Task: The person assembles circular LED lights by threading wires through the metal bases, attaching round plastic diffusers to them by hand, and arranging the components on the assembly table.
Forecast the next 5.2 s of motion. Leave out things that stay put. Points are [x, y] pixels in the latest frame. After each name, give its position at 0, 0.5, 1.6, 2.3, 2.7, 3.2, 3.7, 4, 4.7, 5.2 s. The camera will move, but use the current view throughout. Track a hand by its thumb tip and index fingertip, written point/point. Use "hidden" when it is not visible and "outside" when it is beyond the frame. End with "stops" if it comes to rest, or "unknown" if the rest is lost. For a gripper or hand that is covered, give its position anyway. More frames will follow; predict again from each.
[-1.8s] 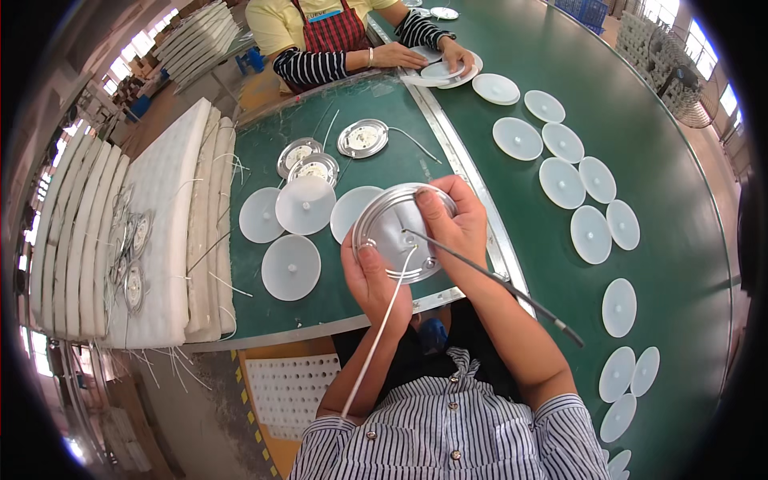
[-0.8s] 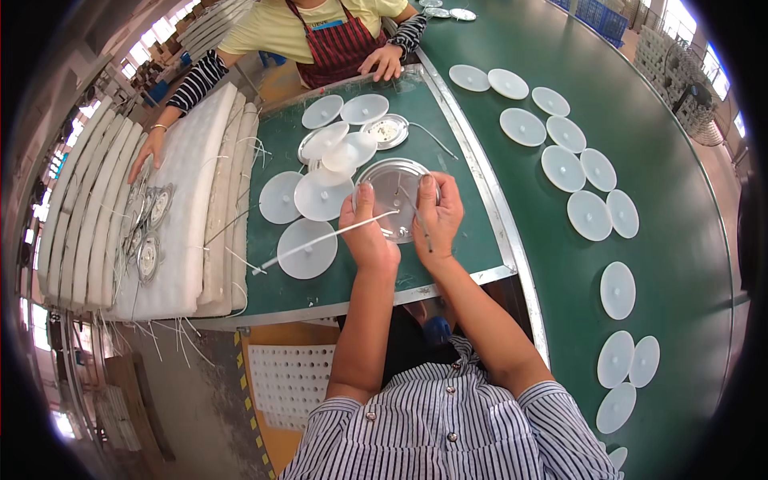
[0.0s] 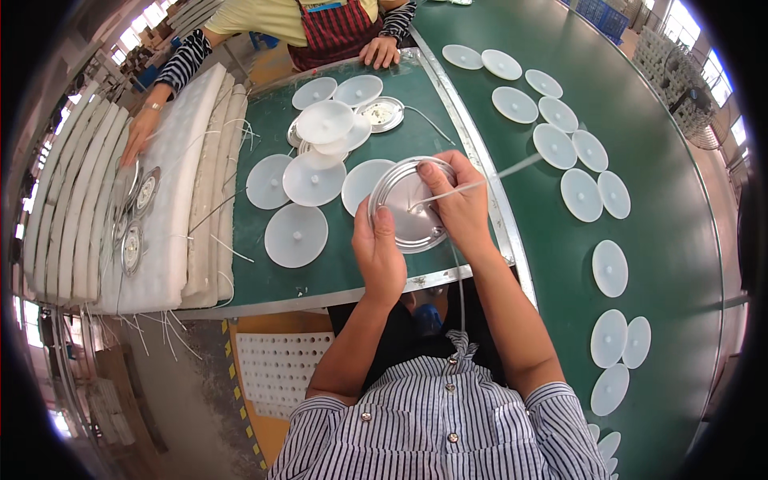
round metal LED base with wires: [414, 204] [403, 205] [424, 231] [427, 230] [436, 232] [426, 232] [409, 239] [423, 233] [664, 273] [540, 275]
round white plastic diffuser: [608, 338] [608, 338] [608, 338] [608, 338] [608, 338] [608, 338] [608, 338] [608, 338] [609, 280] [605, 315]
left hand: [379, 208]/[389, 189] [363, 202]/[372, 207] [399, 205]/[396, 220] [372, 221]/[387, 206] [389, 239]/[394, 229] [369, 225]/[387, 206] [374, 209]/[380, 213] [369, 201]/[375, 198] [577, 268]/[573, 244] [464, 249]/[490, 236]
right hand: [421, 165]/[423, 169] [444, 174]/[429, 175] [441, 203]/[436, 192] [456, 208]/[448, 197] [466, 203]/[460, 204] [450, 218]/[447, 207] [425, 266]/[420, 234] [421, 240]/[423, 233] [671, 281]/[673, 263] [549, 280]/[549, 270]

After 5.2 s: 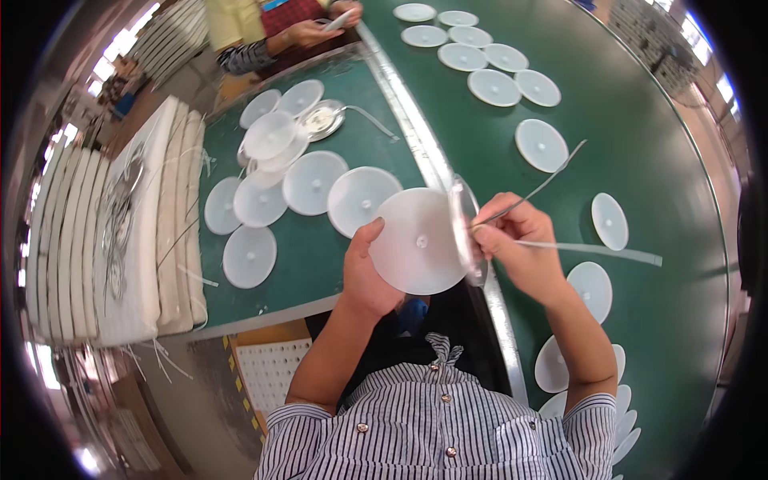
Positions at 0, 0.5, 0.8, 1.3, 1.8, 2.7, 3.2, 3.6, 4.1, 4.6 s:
round metal LED base with wires: [468, 232] [300, 283] [307, 288] [324, 287] [320, 289] [299, 269] [271, 260] [306, 254] [301, 284] [305, 282]
round white plastic diffuser: [420, 241] [228, 291] hidden hidden hidden hidden hidden hidden hidden hidden
left hand: [377, 220]/[413, 202] [305, 238]/[364, 202] [316, 245]/[388, 211] [322, 237]/[415, 212] [325, 236]/[416, 214] [303, 238]/[381, 195] [280, 224]/[352, 187] [297, 220]/[369, 183] [305, 234]/[377, 192] [318, 223]/[401, 196]
right hand: [480, 235]/[479, 224] [393, 283]/[392, 270] [386, 285]/[389, 272] [394, 288]/[401, 279] [391, 291]/[395, 283] [375, 276]/[377, 253] [438, 224]/[428, 209] [405, 268]/[407, 226] [373, 264]/[371, 253] [388, 274]/[382, 256]

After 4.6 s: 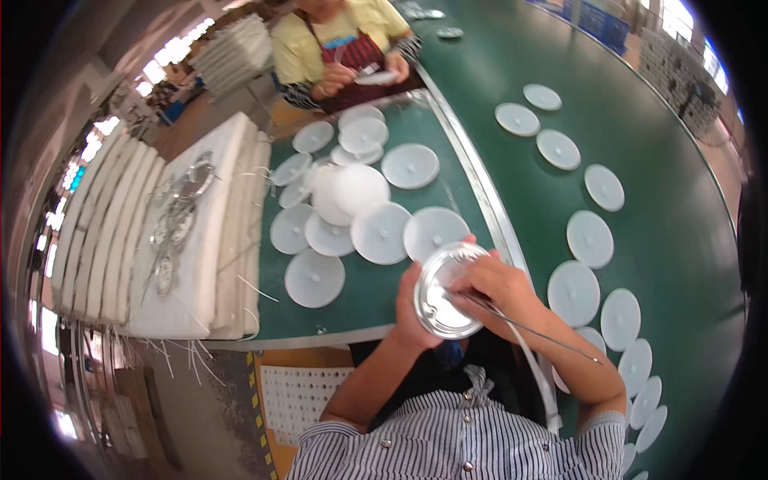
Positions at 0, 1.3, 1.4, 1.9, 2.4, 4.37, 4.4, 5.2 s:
round metal LED base with wires: [456, 290] [606, 202] stops
white foam tray with holes: [186, 230] [186, 230] [186, 230] [196, 230] [182, 231] [240, 282] [240, 283] [131, 450]
round metal LED base with wires: hidden hidden hidden hidden hidden [411, 258] [417, 262] [435, 262]
left hand: [410, 256]/[476, 241] [300, 300]/[313, 283] [260, 319]/[261, 299] [225, 335]/[194, 310] [188, 319]/[171, 293] [137, 367]/[132, 340] [136, 367]/[132, 340] outside
right hand: [461, 305]/[460, 290] [537, 280]/[532, 263] [519, 289]/[514, 271] [479, 312]/[472, 293] [381, 318]/[373, 299] [378, 247]/[353, 251] [379, 240]/[355, 246] [386, 242]/[382, 240]

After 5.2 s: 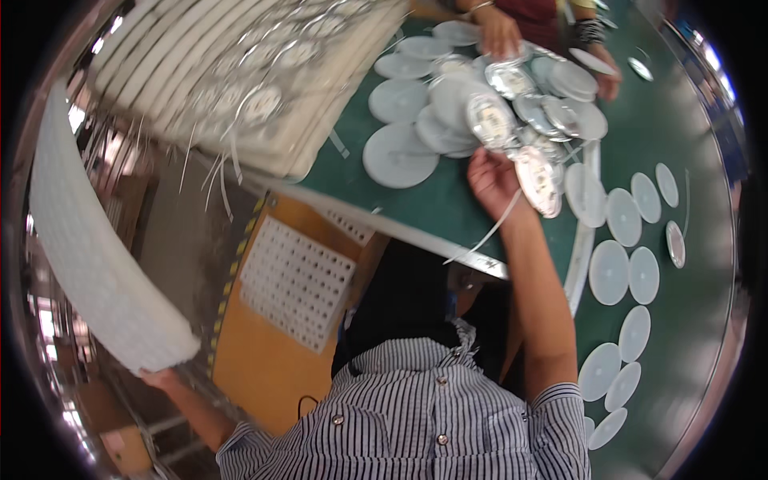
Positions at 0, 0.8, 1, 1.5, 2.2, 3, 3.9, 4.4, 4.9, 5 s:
white foam tray with holes: [96, 246] [233, 256] [333, 275] stops
round metal LED base with wires: [538, 181] [538, 181] [538, 181] [538, 181] [555, 124] [552, 370] [625, 411] [636, 416] [603, 333] [597, 319]
round white plastic diffuser: [610, 272] [610, 272] [610, 272] [610, 272] [610, 272] [610, 272] [610, 272] [613, 314] [549, 264] [541, 270]
left hand: [118, 357]/[118, 336] [278, 315]/[291, 308] [330, 322]/[333, 322] [429, 285]/[437, 284] [540, 176]/[550, 154] [559, 347]/[577, 338] [619, 308]/[619, 280] [612, 315]/[632, 303] [542, 275]/[560, 247] [535, 280]/[552, 255]
right hand: [493, 150]/[490, 145] [530, 176]/[517, 167] [488, 190]/[477, 186] [464, 370]/[454, 349] [534, 383]/[539, 350] [540, 380]/[565, 352] [634, 412]/[633, 406] [637, 426]/[648, 404] [612, 338]/[609, 331] [609, 320]/[604, 315]

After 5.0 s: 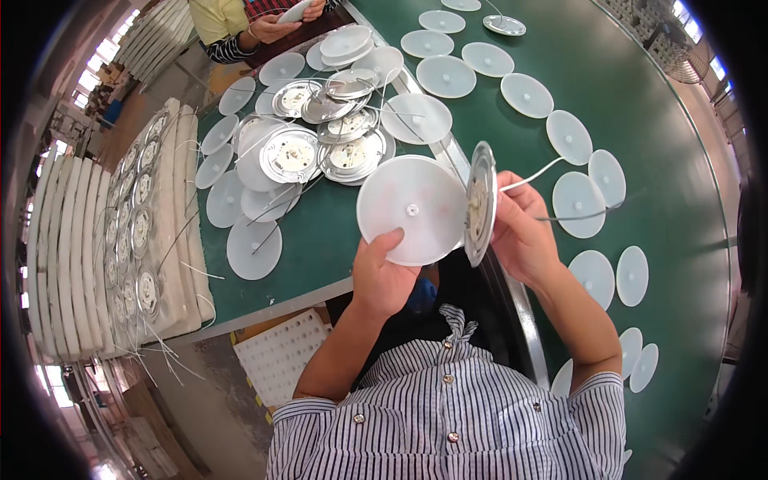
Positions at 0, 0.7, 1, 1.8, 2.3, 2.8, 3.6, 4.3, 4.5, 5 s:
round metal LED base with wires: [480, 204] [504, 210] [503, 213] [434, 247] [429, 250] [428, 251] [423, 237] [631, 140] [626, 158] [619, 121]
round white plastic diffuser: [412, 210] [397, 233] [391, 237] hidden hidden hidden hidden hidden hidden hidden
left hand: [398, 229]/[403, 193] [332, 226]/[406, 198] [325, 228]/[404, 198] [378, 235]/[452, 208] unknown
right hand: [492, 194]/[485, 194] [520, 190]/[484, 181] [511, 199]/[487, 187] [449, 274]/[453, 260] [449, 276]/[456, 266] [450, 277]/[451, 267] [432, 251]/[443, 238] [639, 148]/[636, 158] [640, 166]/[638, 180] [596, 167]/[599, 158]

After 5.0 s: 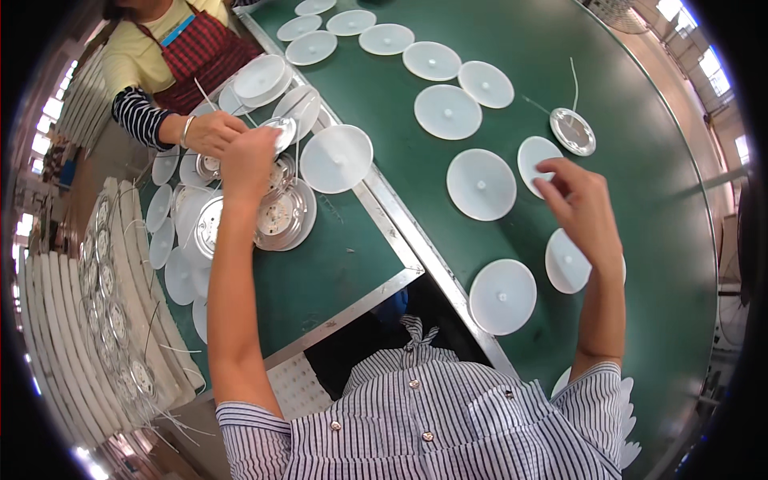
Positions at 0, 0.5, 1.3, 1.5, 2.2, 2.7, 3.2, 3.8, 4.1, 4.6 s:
round metal LED base with wires: [276, 134] [226, 265] [348, 273] [371, 251] [452, 291] [507, 281] [543, 247] [614, 174] [568, 151] [350, 170]
round white plastic diffuser: [481, 184] [481, 184] [481, 184] [481, 184] [481, 184] [481, 184] [441, 128] [421, 255] [481, 238] [307, 248]
round white plastic diffuser: [503, 296] [503, 296] [503, 296] [503, 296] [503, 296] [503, 296] [503, 296] [503, 296] [490, 250] hidden
round white plastic diffuser: [568, 260] [568, 260] [568, 260] [568, 260] [568, 260] [568, 260] [568, 260] [568, 260] [508, 161] [317, 184]
round white plastic diffuser: [595, 297] [595, 297] [595, 297] [595, 297] [595, 297] [595, 297] [595, 297] [595, 297] [544, 200] hidden
left hand: [273, 139]/[274, 131] [143, 238]/[177, 213] [275, 279]/[303, 252] [327, 260]/[346, 262] [410, 287]/[412, 286] [471, 268]/[464, 273] [426, 131]/[401, 103] [390, 237]/[400, 220] [472, 221]/[459, 220] [282, 247]/[287, 240]
right hand: [543, 184]/[546, 171] [396, 294]/[382, 273] [360, 265]/[348, 245] [443, 239]/[409, 242] [451, 268]/[414, 266] [510, 260]/[482, 240] [556, 240]/[544, 216] [634, 193]/[622, 175] [567, 156]/[553, 155] [338, 196]/[330, 198]

